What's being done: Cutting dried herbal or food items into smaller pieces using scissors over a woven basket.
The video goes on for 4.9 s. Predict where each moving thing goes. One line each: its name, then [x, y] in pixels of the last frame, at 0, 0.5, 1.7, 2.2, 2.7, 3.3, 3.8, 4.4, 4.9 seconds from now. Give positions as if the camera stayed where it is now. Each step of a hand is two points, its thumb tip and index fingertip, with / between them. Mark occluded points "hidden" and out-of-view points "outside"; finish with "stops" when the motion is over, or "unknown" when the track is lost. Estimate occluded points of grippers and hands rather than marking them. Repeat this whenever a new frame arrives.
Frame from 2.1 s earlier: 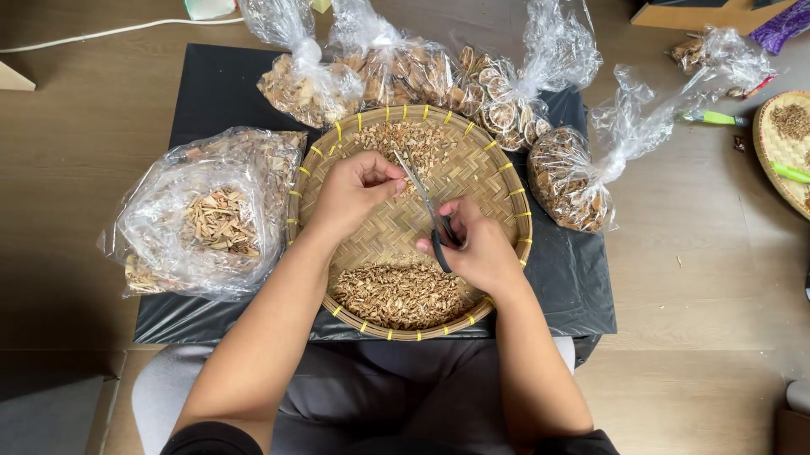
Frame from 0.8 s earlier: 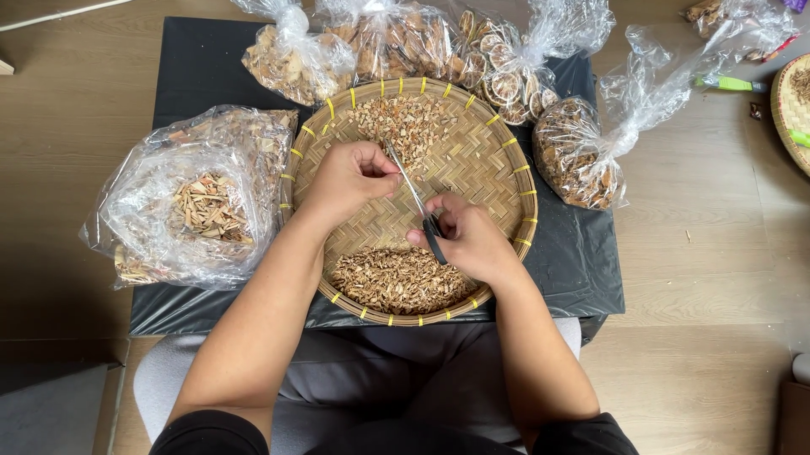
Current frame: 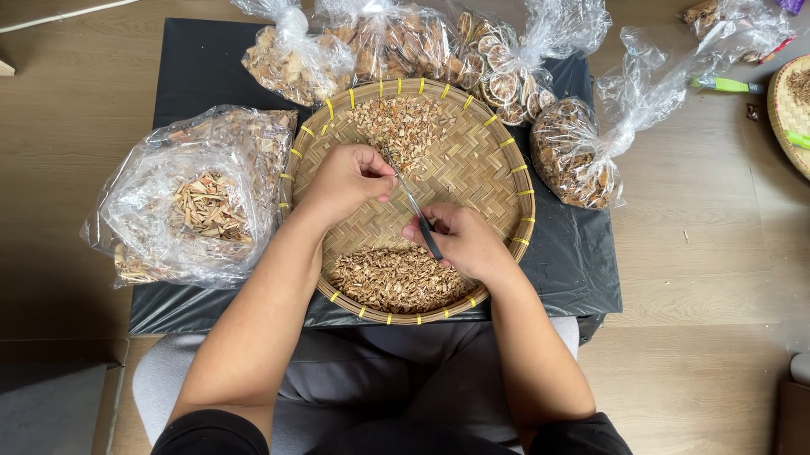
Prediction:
small dried herb sliver: [396, 176] [398, 163] [391, 158] [390, 163] [392, 165] [391, 175] [390, 173] [392, 161] [392, 160]
left hand: [390, 187]/[394, 178] [390, 164]/[390, 155] [387, 164]/[388, 164] [389, 173]/[389, 172] [387, 173]/[389, 172] [391, 182]/[394, 183] [386, 181]/[390, 184] [386, 166]/[393, 167] [388, 171]/[392, 171]
right hand: [411, 237]/[414, 233] [408, 232]/[418, 214] [405, 233]/[418, 217] [405, 232]/[418, 219] [412, 232]/[419, 223] [401, 236]/[422, 216] [414, 231]/[419, 226] [404, 222]/[419, 220] [395, 227]/[420, 218]

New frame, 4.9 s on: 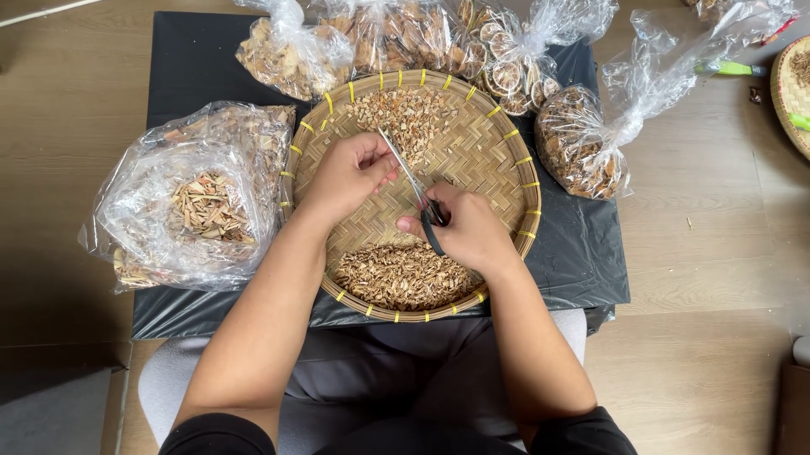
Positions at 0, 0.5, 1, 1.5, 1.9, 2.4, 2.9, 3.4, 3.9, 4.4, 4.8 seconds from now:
black-handled scissors: [418, 190] [419, 191] [420, 196] [420, 200] [422, 200] [422, 195] [422, 197] [420, 198] [419, 198] [419, 199] [433, 182]
left hand: [389, 165]/[394, 165] [389, 163]/[396, 167] [391, 172]/[395, 178] [388, 176]/[390, 185] [386, 177]/[390, 188] [385, 166]/[389, 173] [385, 161]/[391, 173] [386, 164]/[388, 172] [388, 170]/[389, 178] [386, 175]/[386, 181] [382, 153]/[372, 158]
right hand: [399, 222]/[424, 212] [408, 219]/[425, 222] [402, 220]/[422, 224] [410, 219]/[424, 230] [407, 222]/[423, 235] [408, 223]/[423, 227] [406, 223]/[421, 226] [406, 224]/[421, 226] [402, 220]/[421, 226] [404, 224]/[419, 231] [419, 212]/[440, 194]

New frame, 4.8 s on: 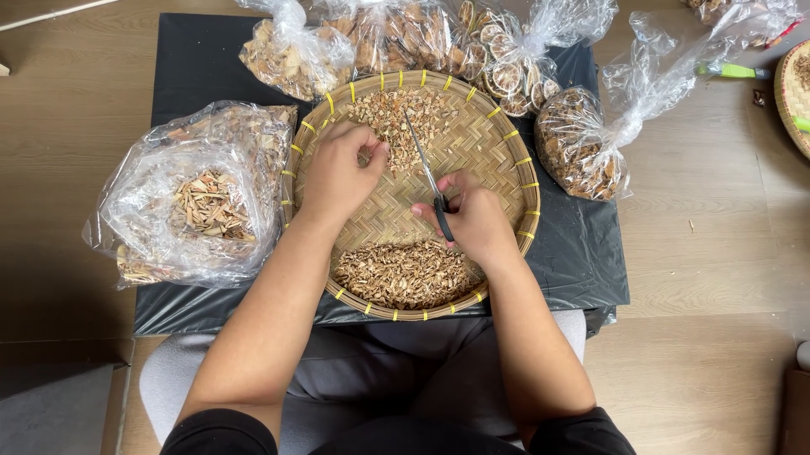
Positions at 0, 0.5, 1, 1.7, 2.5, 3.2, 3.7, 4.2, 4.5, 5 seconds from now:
black-handled scissors: [432, 181] [435, 168] [448, 169] [445, 172] [443, 169] [442, 171] [442, 171] [446, 166] [452, 169] [447, 163]
pale flat dried herb slice: hidden hidden hidden hidden hidden hidden [166, 209] [280, 216] [414, 190] [431, 182]
left hand: [381, 151]/[372, 157] [366, 152]/[377, 132] [292, 189]/[291, 161] [217, 249]/[212, 238] [206, 244]/[219, 234] [209, 236]/[215, 227] [164, 221]/[157, 216] [282, 229]/[274, 215] [407, 201]/[406, 189] [422, 190]/[424, 182]
right hand: [418, 210]/[439, 193] [422, 202]/[446, 177] [433, 208]/[459, 177] [438, 209]/[461, 182] [436, 208]/[460, 183] [435, 208]/[459, 184] [435, 209]/[458, 183] [437, 205]/[457, 179] [425, 208]/[455, 169] [428, 200]/[455, 170]

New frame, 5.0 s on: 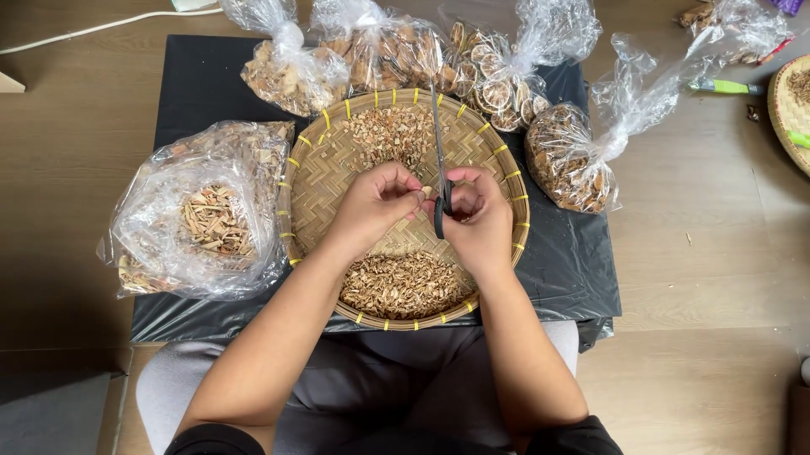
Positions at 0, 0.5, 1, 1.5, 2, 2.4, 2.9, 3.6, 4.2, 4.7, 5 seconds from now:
black-handled scissors: [442, 172] [435, 170] [435, 170] [424, 173] [436, 172] [438, 171] [425, 185] [407, 202] stops
pale flat dried herb slice: [427, 191] [423, 190] [421, 194] [419, 204] [426, 199] [424, 200] [381, 157] [384, 165] stops
left hand: [418, 199]/[420, 191] [416, 198]/[416, 191] [414, 203]/[412, 194] [413, 213]/[415, 206] [416, 211]/[420, 198] [416, 214]/[418, 204] [380, 162]/[383, 159] [384, 169]/[387, 169] [382, 165]/[386, 166] [384, 176]/[387, 176] [386, 169]/[387, 171]
right hand: [423, 208]/[450, 179] [426, 206]/[445, 173] [432, 203]/[451, 169] [431, 215]/[449, 171] [428, 208]/[447, 169] [428, 208]/[447, 173] [407, 218]/[428, 193] [399, 232]/[413, 210] stops

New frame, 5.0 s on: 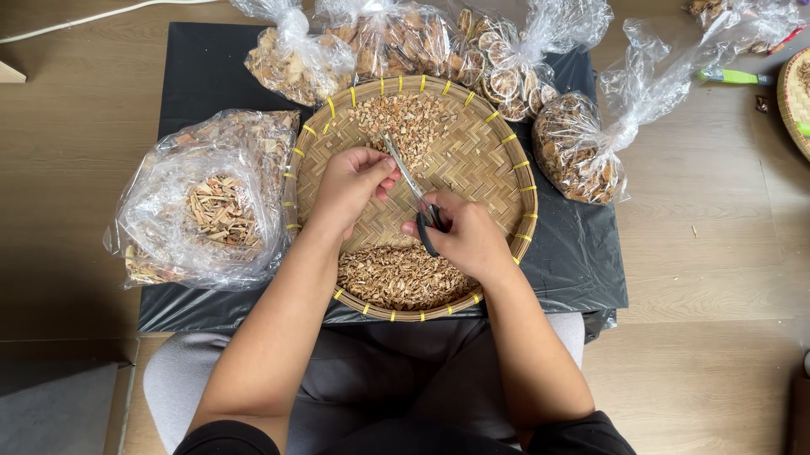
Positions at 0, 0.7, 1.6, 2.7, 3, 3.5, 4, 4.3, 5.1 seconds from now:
black-handled scissors: [416, 196] [415, 197] [415, 198] [418, 199] [417, 197] [418, 197] [416, 200] [417, 203] [424, 180]
left hand: [392, 162]/[393, 165] [390, 168]/[393, 169] [393, 165]/[394, 165] [395, 168]/[398, 169] [393, 167]/[395, 166] [395, 168]/[397, 167] [390, 172]/[394, 177] [390, 175]/[392, 180] [379, 171]/[380, 140]
right hand: [411, 227]/[421, 209] [411, 227]/[421, 215] [408, 231]/[421, 217] [408, 229]/[420, 220] [409, 231]/[422, 219] [408, 229]/[423, 217] [407, 232]/[421, 219] [412, 231]/[422, 222] [415, 215]/[439, 192]

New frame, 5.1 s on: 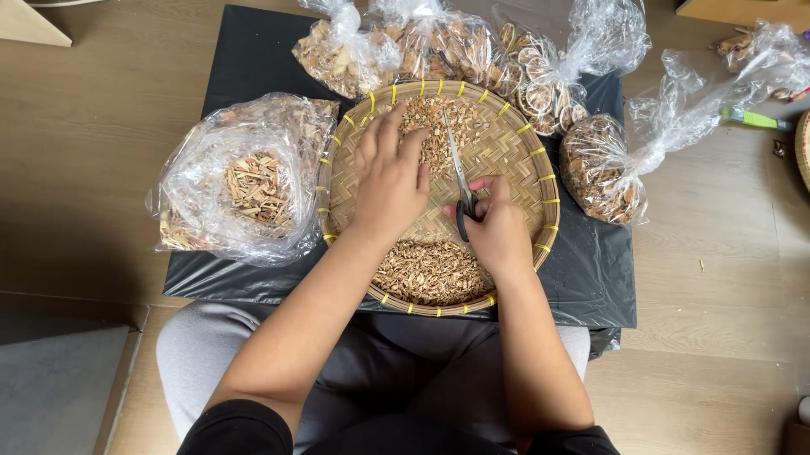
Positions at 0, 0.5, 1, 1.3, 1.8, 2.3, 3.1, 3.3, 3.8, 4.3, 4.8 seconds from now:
left hand: [418, 164]/[425, 134] [311, 185]/[313, 160] [236, 221]/[242, 213] [230, 224]/[239, 210] [233, 211]/[232, 207] [238, 218]/[231, 215] [243, 171]/[238, 167] [260, 155]/[255, 148] [247, 171]/[240, 167] [253, 198]/[253, 196] [243, 184]/[237, 179]
right hand: [449, 210]/[474, 191] [443, 217]/[470, 199] [439, 216]/[467, 201] [441, 216]/[468, 202] [441, 217]/[466, 203] [441, 217]/[468, 203] [440, 218]/[465, 204] stops

